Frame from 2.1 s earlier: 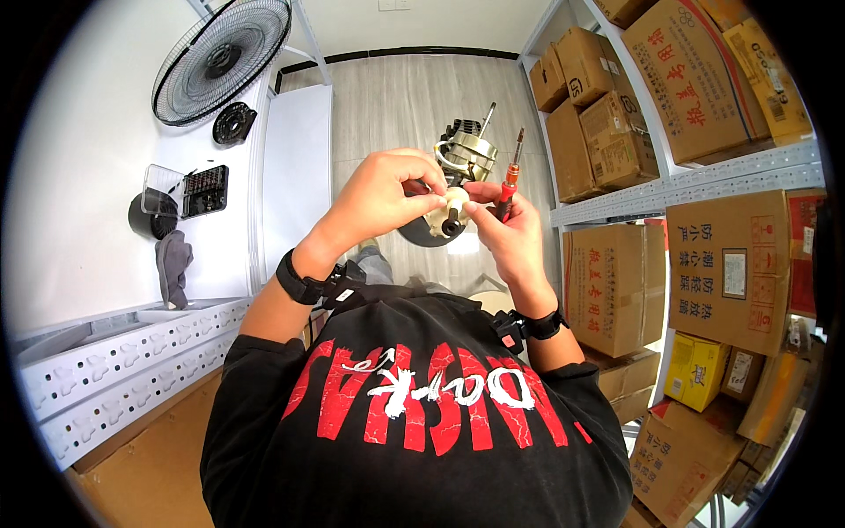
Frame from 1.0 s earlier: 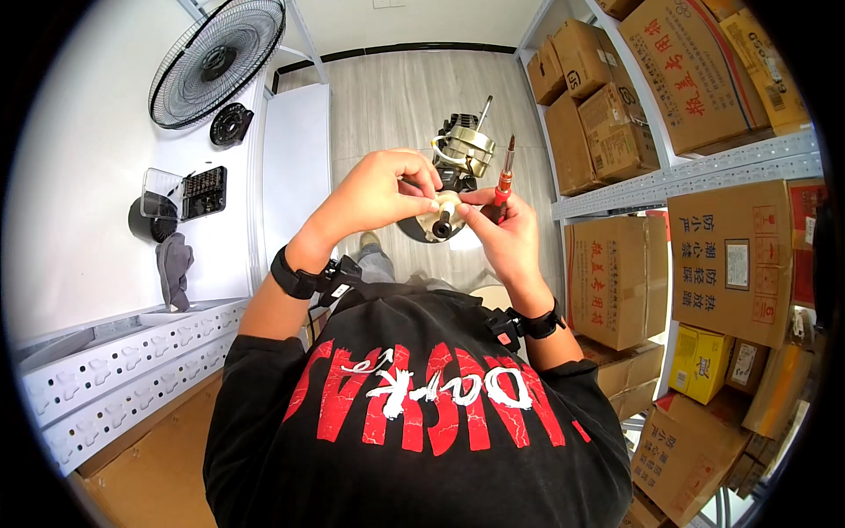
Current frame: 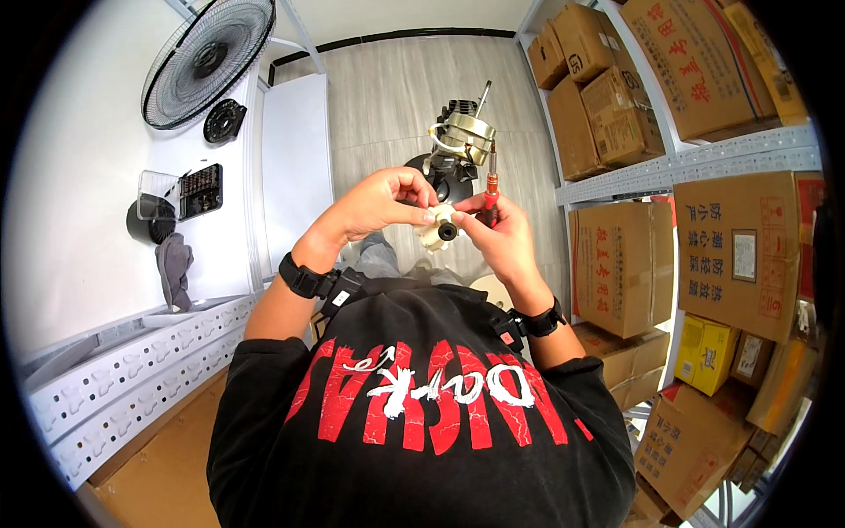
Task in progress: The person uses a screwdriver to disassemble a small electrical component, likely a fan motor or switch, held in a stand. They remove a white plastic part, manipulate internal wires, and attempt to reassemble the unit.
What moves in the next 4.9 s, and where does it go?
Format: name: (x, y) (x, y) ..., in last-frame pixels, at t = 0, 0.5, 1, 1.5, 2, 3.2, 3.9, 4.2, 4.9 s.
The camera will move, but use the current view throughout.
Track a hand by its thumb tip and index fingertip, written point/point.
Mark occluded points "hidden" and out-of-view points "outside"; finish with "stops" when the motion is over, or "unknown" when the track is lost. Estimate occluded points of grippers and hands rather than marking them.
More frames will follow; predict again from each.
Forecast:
red and black screwdriver: (491, 193) (495, 186) (525, 163) (517, 148) (525, 142) (520, 174) (477, 197) stops
white plastic gearbox with black knob: (438, 226) (438, 222) (457, 182) (447, 161) (421, 138) (419, 185) (416, 196) stops
left hand: (431, 219)/(422, 207) (430, 215)/(423, 203) (436, 223)/(448, 157) (435, 181)/(441, 142) (385, 139)/(422, 129) (406, 212)/(419, 163) (403, 219)/(411, 176) stops
right hand: (456, 216)/(459, 209) (456, 211)/(461, 206) (487, 176)/(489, 169) (482, 161)/(479, 153) (501, 153)/(485, 143) (534, 198)/(526, 167) (508, 214)/(501, 200) (499, 213)/(493, 200) (499, 207)/(497, 196)

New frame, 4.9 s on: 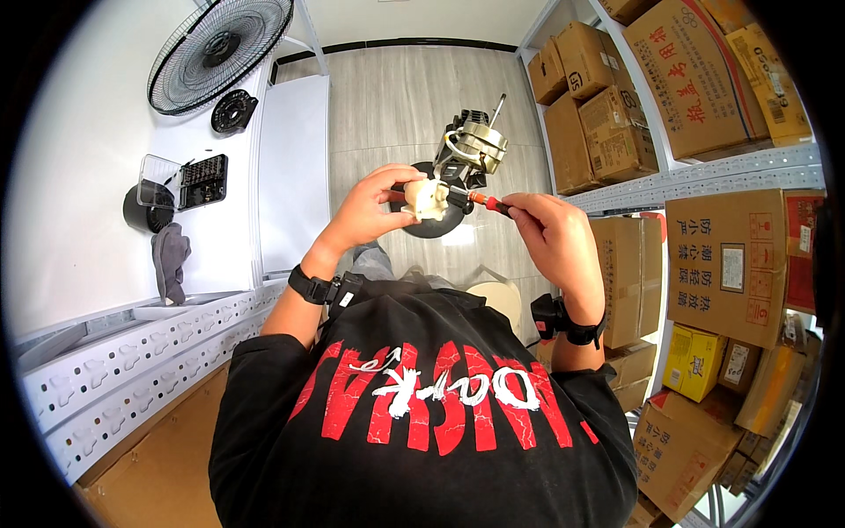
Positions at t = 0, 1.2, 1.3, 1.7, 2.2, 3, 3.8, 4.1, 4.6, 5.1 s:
white plastic gearbox with black knob: (426, 198) (427, 194) (427, 192) (422, 190) (426, 172) (424, 155) (415, 159) (412, 162) (410, 167) (412, 176)
left hand: (413, 220)/(424, 178) (410, 213)/(425, 176) (411, 213)/(425, 175) (408, 210)/(415, 174) (411, 191)/(419, 162) (402, 175)/(420, 154) (399, 177)/(421, 145) (398, 183)/(426, 135) (396, 184)/(418, 149) (397, 189)/(419, 157)
right hand: (515, 213)/(514, 202) (516, 219)/(517, 203) (515, 219)/(517, 201) (514, 228)/(521, 206) (510, 236)/(525, 217) (499, 238)/(516, 231) (492, 233)/(511, 223) (490, 232)/(507, 223) (485, 230)/(504, 222) (480, 234)/(493, 229)

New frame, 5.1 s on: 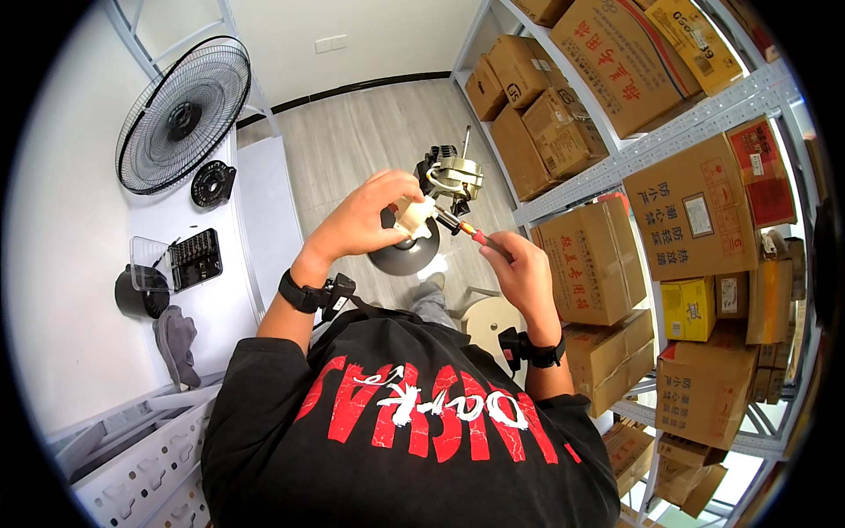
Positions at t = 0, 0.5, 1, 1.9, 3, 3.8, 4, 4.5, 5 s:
red and black screwdriver: (479, 236) (467, 231) (413, 176) (398, 158) (459, 143) (474, 153) (476, 154) (467, 163) (439, 170)
white plastic gearbox with black knob: (416, 216) (404, 218) (312, 205) (362, 186) (417, 165) (433, 171) (435, 172) (426, 181) (403, 190)
left hand: (404, 230)/(420, 198) (395, 234)/(410, 200) (317, 229)/(298, 190) (343, 219)/(327, 182) (211, 269)/(211, 259) (205, 264)/(208, 261) (207, 264)/(209, 264) (195, 250)/(196, 250) (299, 139)/(297, 129)
right hand: (484, 253)/(493, 246) (469, 243)/(479, 235) (413, 205)/(422, 186) (380, 197)/(383, 164) (432, 175)/(436, 143) (447, 185)/(452, 154) (448, 186)/(453, 155) (443, 194)/(448, 168) (417, 200)/(438, 182)

